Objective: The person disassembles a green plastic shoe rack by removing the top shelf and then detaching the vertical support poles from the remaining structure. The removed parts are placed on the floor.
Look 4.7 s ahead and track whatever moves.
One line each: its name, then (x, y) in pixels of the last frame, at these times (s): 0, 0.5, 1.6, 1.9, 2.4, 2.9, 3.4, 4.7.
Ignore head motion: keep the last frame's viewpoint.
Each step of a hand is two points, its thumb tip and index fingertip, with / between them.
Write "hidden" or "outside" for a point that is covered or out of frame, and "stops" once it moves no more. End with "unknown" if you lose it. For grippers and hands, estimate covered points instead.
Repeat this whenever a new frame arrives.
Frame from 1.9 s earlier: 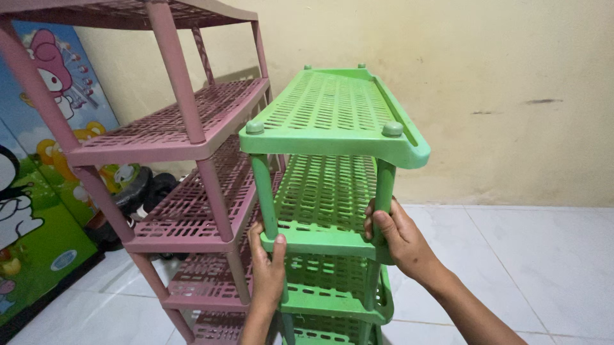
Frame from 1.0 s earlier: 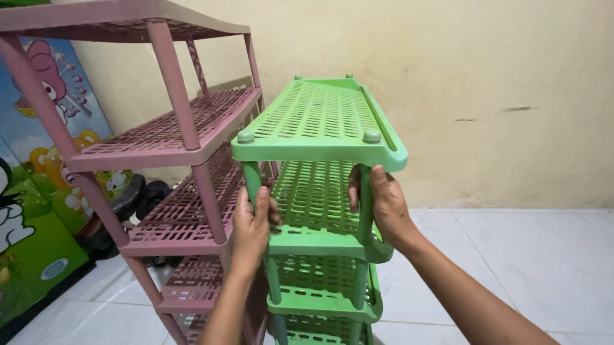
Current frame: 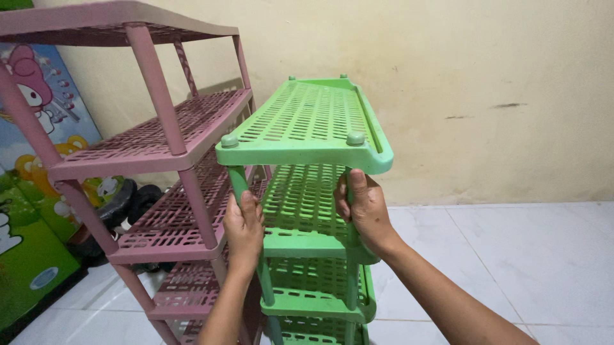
green plastic shoe rack: (305, 211) (341, 200) (390, 198) (394, 198) (397, 198) (392, 193) (401, 194) (401, 199)
left hand: (248, 194)/(254, 208) (265, 176)/(273, 185) (351, 217)/(344, 202) (350, 216)/(343, 210) (345, 212)/(341, 204) (327, 193)/(323, 183) (293, 181)/(295, 183) (279, 171)/(277, 182)
right hand: (357, 172)/(343, 194) (352, 174)/(346, 193) (435, 173)/(432, 170) (490, 144)/(533, 134) (472, 150)/(473, 135) (451, 178)/(453, 176) (444, 199)/(448, 198) (580, 144)/(570, 163)

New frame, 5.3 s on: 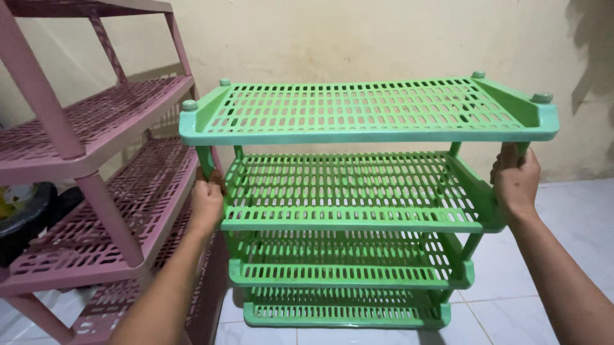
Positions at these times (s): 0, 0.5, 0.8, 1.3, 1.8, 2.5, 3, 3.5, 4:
left hand: (217, 170)/(215, 176) (210, 175)/(210, 167) (214, 178)/(176, 163) (412, 193)/(428, 163) (542, 173)/(576, 107) (548, 162)/(569, 113) (554, 154)/(577, 100) (556, 158)/(588, 108) (355, 242)/(344, 209)
right hand: (509, 138)/(503, 157) (518, 153)/(508, 174) (517, 157)/(507, 166) (526, 138)/(519, 150) (522, 144)/(520, 128) (525, 134)/(520, 131) (528, 131)/(520, 143) (525, 140)/(520, 133) (499, 171)/(496, 188)

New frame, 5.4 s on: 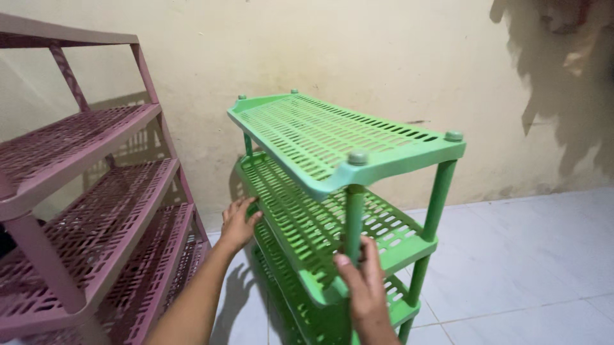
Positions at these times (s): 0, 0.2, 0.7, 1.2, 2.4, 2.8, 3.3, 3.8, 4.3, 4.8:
green plastic shoe rack: (331, 218) (322, 215) (314, 221) (317, 223) (316, 223) (311, 222) stops
left hand: (260, 215)/(254, 199) (255, 200)/(255, 188) (288, 189)/(309, 188) (297, 184)/(304, 184) (287, 190)/(279, 186) (387, 177)/(382, 168) (382, 175)/(387, 182) (379, 163)/(380, 178) (381, 164)/(385, 179) (377, 158)/(381, 176)
right hand: (340, 255)/(345, 238) (311, 252)/(319, 233) (368, 213)/(386, 195) (417, 170)/(389, 166) (370, 193)/(358, 205) (365, 193)/(354, 180) (375, 194)/(357, 182) (362, 202)/(358, 186) (367, 202)/(365, 177) (372, 226)/(355, 239)

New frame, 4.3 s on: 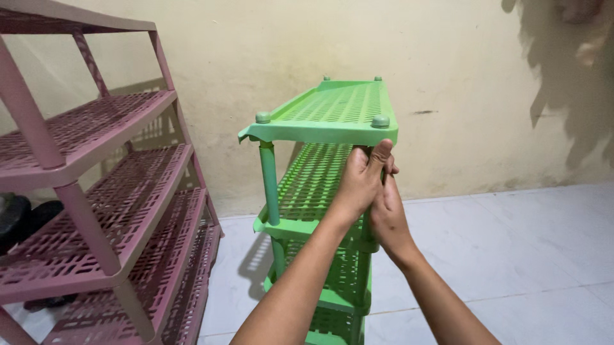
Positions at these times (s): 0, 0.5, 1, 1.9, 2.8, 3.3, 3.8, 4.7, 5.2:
green plastic shoe rack: (319, 198) (318, 197) (319, 200) (314, 202) (333, 200) (350, 199) (354, 207) (353, 206) (346, 203)
left hand: (388, 142)/(392, 157) (384, 135)/(388, 155) (369, 133)/(369, 171) (356, 215)/(336, 197) (328, 216)/(322, 194) (279, 209)/(276, 187) (230, 194)/(223, 182) (291, 233)/(279, 204) (274, 214)/(272, 192)
right hand: (374, 179)/(372, 157) (377, 206)/(360, 219) (375, 217)/(365, 233) (367, 182)/(355, 185) (377, 193)/(367, 195) (365, 201)/(362, 212) (331, 214)/(339, 223) (424, 205)/(428, 198) (406, 211)/(410, 207)

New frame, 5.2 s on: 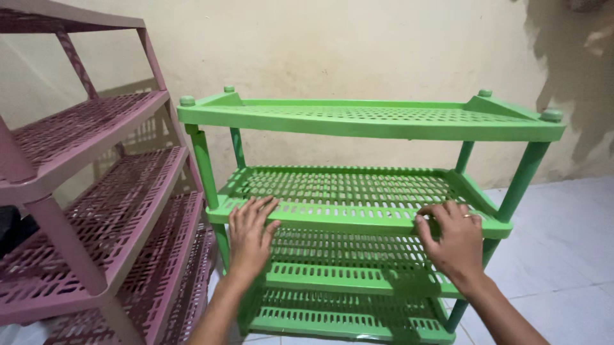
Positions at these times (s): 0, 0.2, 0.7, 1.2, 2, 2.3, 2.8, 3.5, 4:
green plastic shoe rack: (353, 211) (345, 210) (328, 214) (323, 213) (308, 218) (305, 218) (304, 222) (302, 223) (299, 222)
left hand: (277, 223)/(275, 200) (261, 214)/(262, 193) (238, 204)/(236, 186) (317, 198)/(319, 184) (445, 184)/(452, 186) (413, 199)/(423, 205) (412, 203)/(412, 211) (400, 185)/(416, 213) (360, 186)/(370, 229)
right hand: (418, 219)/(423, 215) (397, 235)/(407, 222) (338, 268)/(358, 232) (397, 241)/(396, 209) (450, 154)/(429, 124) (425, 204)/(413, 146) (409, 218)/(405, 157) (409, 200)/(406, 139) (366, 203)/(374, 139)

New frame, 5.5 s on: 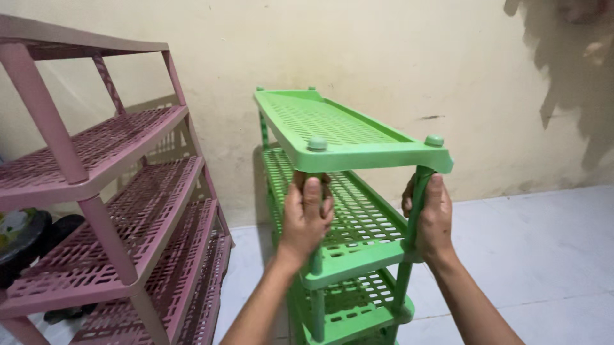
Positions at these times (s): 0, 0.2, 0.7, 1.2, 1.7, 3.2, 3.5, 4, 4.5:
green plastic shoe rack: (341, 216) (338, 208) (331, 209) (330, 211) (330, 210) (331, 207) (330, 207) (329, 205) (349, 198)
left hand: (315, 181)/(327, 176) (290, 170)/(306, 171) (324, 212)/(316, 204) (403, 176)/(392, 158) (405, 172)/(392, 154) (367, 260)/(353, 228) (355, 267)/(351, 241) (315, 247)/(324, 234) (278, 230)/(284, 219)
right hand: (439, 176)/(412, 191) (421, 175)/(399, 187) (404, 176)/(383, 178) (409, 182)/(384, 172) (409, 182)/(386, 168) (393, 205)/(388, 193) (375, 207)/(370, 204) (373, 217)/(373, 198) (352, 229)/(353, 218)

